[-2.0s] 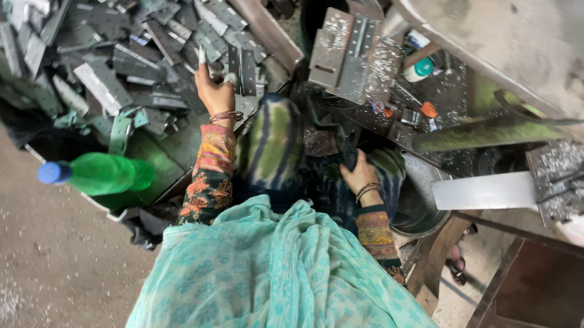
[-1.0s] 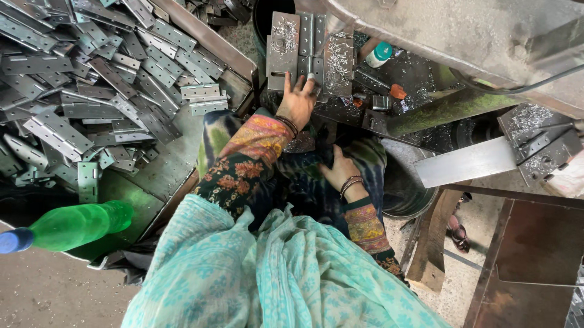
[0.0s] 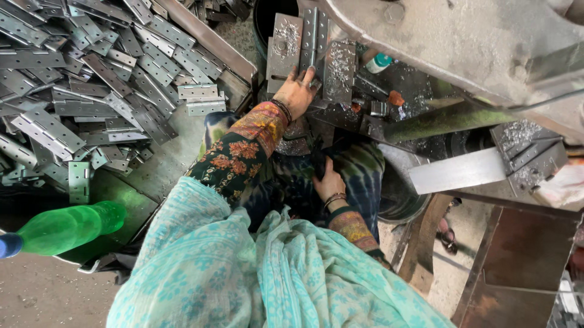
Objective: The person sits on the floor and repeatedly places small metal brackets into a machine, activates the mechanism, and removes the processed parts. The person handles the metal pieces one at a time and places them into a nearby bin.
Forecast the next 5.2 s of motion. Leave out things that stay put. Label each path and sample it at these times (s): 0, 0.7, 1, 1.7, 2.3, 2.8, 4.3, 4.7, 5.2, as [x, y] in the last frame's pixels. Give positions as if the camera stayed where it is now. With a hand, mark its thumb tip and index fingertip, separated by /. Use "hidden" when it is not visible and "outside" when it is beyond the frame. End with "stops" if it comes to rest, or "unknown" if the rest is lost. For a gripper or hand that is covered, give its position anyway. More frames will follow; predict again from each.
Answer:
steel hinge with holes: [314, 44] [310, 37] [310, 44] [315, 29] [315, 37] [312, 44] [315, 36] [312, 73] [312, 76]
black machine lever handle: [318, 165] [315, 163] [316, 167] [316, 164] [318, 165] [323, 158] [320, 161] [325, 155] [326, 155]
left hand: [307, 94]/[316, 82] [306, 94]/[311, 80] [308, 92]/[314, 76] [303, 84]/[309, 66] [307, 71]/[305, 67] [307, 86]/[302, 78] [308, 64]/[307, 54] [301, 105]/[300, 100] [306, 107]/[306, 99]
right hand: [312, 175]/[328, 154] [311, 173]/[325, 152] [311, 174]/[325, 153] [310, 175]/[324, 153] [312, 175]/[326, 153] [319, 169]/[333, 147] [315, 172]/[330, 151] [319, 167]/[336, 146] [320, 165]/[338, 144]

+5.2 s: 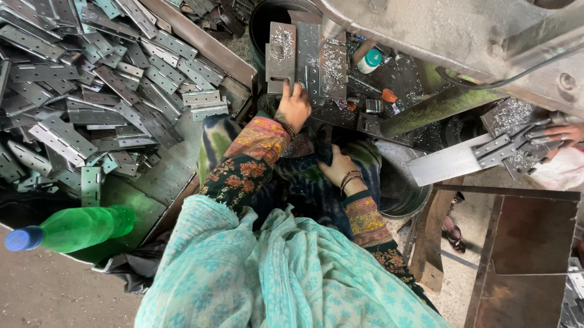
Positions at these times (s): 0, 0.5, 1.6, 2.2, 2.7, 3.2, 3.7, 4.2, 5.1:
steel hinge with holes: [307, 80] [314, 85] [303, 76] [303, 71] [305, 58] [305, 61] [305, 57] [307, 49] [309, 44]
black machine lever handle: [325, 153] [320, 137] [322, 138] [315, 165] [317, 163] [321, 160] [318, 164] stops
left hand: [303, 109]/[302, 102] [300, 90]/[293, 86] [303, 97]/[298, 84] [297, 95]/[297, 82] [298, 85]/[299, 75] [294, 88]/[296, 79] [300, 81]/[297, 70] [301, 82]/[298, 74] [303, 80]/[300, 68]
right hand: [319, 164]/[336, 144] [330, 122]/[336, 108] [319, 143]/[325, 126] [310, 174]/[324, 152] [311, 171]/[323, 152] [317, 170]/[329, 149] [313, 172]/[325, 150] [308, 175]/[322, 157] [308, 173]/[322, 155]

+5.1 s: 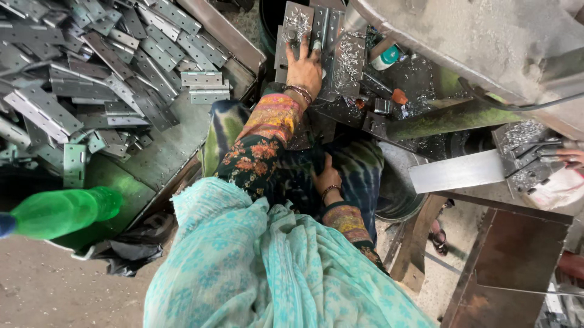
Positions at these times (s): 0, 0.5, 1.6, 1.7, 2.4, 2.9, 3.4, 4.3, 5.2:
steel hinge with holes: [210, 94] [214, 91] [199, 78] [199, 81] [312, 66] [318, 45] [320, 41] [321, 35] [324, 33]
black machine lever handle: [318, 161] [325, 151] [321, 151] [321, 151] [323, 151] [322, 154] [321, 157] [324, 155] [320, 161]
left hand: [317, 70]/[316, 57] [217, 74]/[211, 60] [197, 96]/[194, 76] [196, 85]/[188, 65] [311, 99]/[312, 84] [307, 91]/[313, 82] [310, 88]/[309, 78] [314, 61]/[309, 57] [310, 70]/[312, 56]
right hand: [310, 167]/[326, 150] [319, 160]/[335, 138] [315, 161]/[331, 140] [315, 162]/[331, 140] [317, 163]/[335, 140] [314, 167]/[332, 146] [315, 169]/[331, 147] [319, 166]/[334, 146] [313, 168]/[329, 149]

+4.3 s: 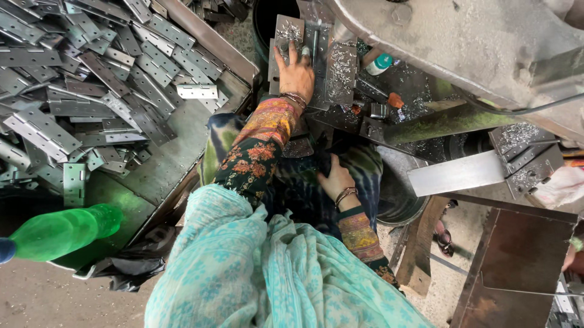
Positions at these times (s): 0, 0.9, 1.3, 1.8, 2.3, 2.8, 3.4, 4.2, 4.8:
steel hinge with holes: [317, 47] [319, 45] [318, 41] [319, 41] [317, 72] [313, 83] [343, 86] [314, 67] [316, 63]
black machine lever handle: [324, 164] [320, 171] [323, 165] [316, 170] [327, 161] [323, 160] [325, 138] [323, 162] [325, 162]
left hand: [311, 73]/[305, 69] [307, 81]/[309, 67] [309, 76]/[309, 60] [310, 77]/[311, 58] [305, 109]/[305, 99] [314, 110]/[310, 102] [321, 81]/[325, 73] [312, 92]/[308, 85] [306, 95]/[308, 81]
right hand: [319, 176]/[333, 155] [313, 177]/[329, 158] [317, 177]/[333, 155] [307, 177]/[325, 163] [321, 171]/[338, 149] [316, 170]/[334, 150] [350, 102]/[361, 91] [315, 172]/[330, 150] [320, 173]/[333, 153]

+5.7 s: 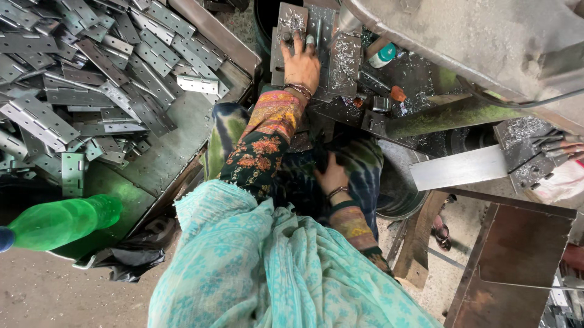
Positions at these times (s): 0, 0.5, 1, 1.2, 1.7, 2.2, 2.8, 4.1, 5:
shiny steel hinge: [198, 85] [198, 85] [198, 85] [198, 85] [196, 98] [202, 107] [204, 57] [314, 60] [316, 45]
left hand: [316, 63]/[311, 57] [310, 83]/[311, 69] [310, 78]/[310, 67] [303, 76]/[302, 55] [198, 95]/[199, 81] [209, 112]/[202, 99] [200, 68]/[190, 42] [303, 89]/[299, 81] [302, 79]/[304, 67]

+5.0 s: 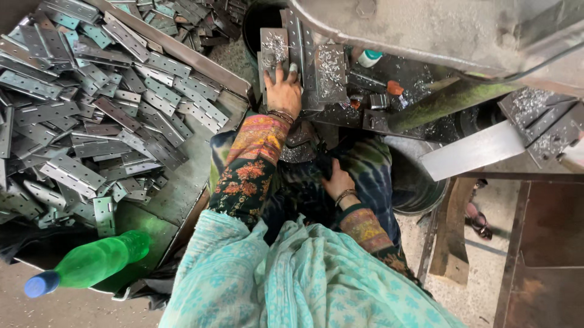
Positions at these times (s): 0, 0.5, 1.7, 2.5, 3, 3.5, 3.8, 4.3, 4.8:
shiny steel hinge: [302, 56] [301, 58] [298, 55] [289, 80] [320, 113] [299, 96] [295, 94] [294, 80] [295, 70]
black machine lever handle: [326, 168] [323, 171] [322, 164] [321, 153] [317, 141] [317, 141] [309, 131] [317, 174] [315, 155]
left hand: [297, 91]/[296, 79] [296, 84]/[295, 72] [295, 89]/[294, 80] [291, 106]/[291, 96] [300, 102]/[304, 90] [287, 92]/[282, 67] [299, 117]/[287, 100] [296, 105]/[289, 93] [289, 97]/[283, 88]
right hand: [320, 176]/[334, 155] [316, 183]/[330, 162] [320, 177]/[332, 156] [319, 170]/[333, 149] [331, 128]/[342, 108] [312, 125]/[310, 106] [308, 131]/[311, 112] [317, 181]/[328, 161] [323, 178]/[333, 154]

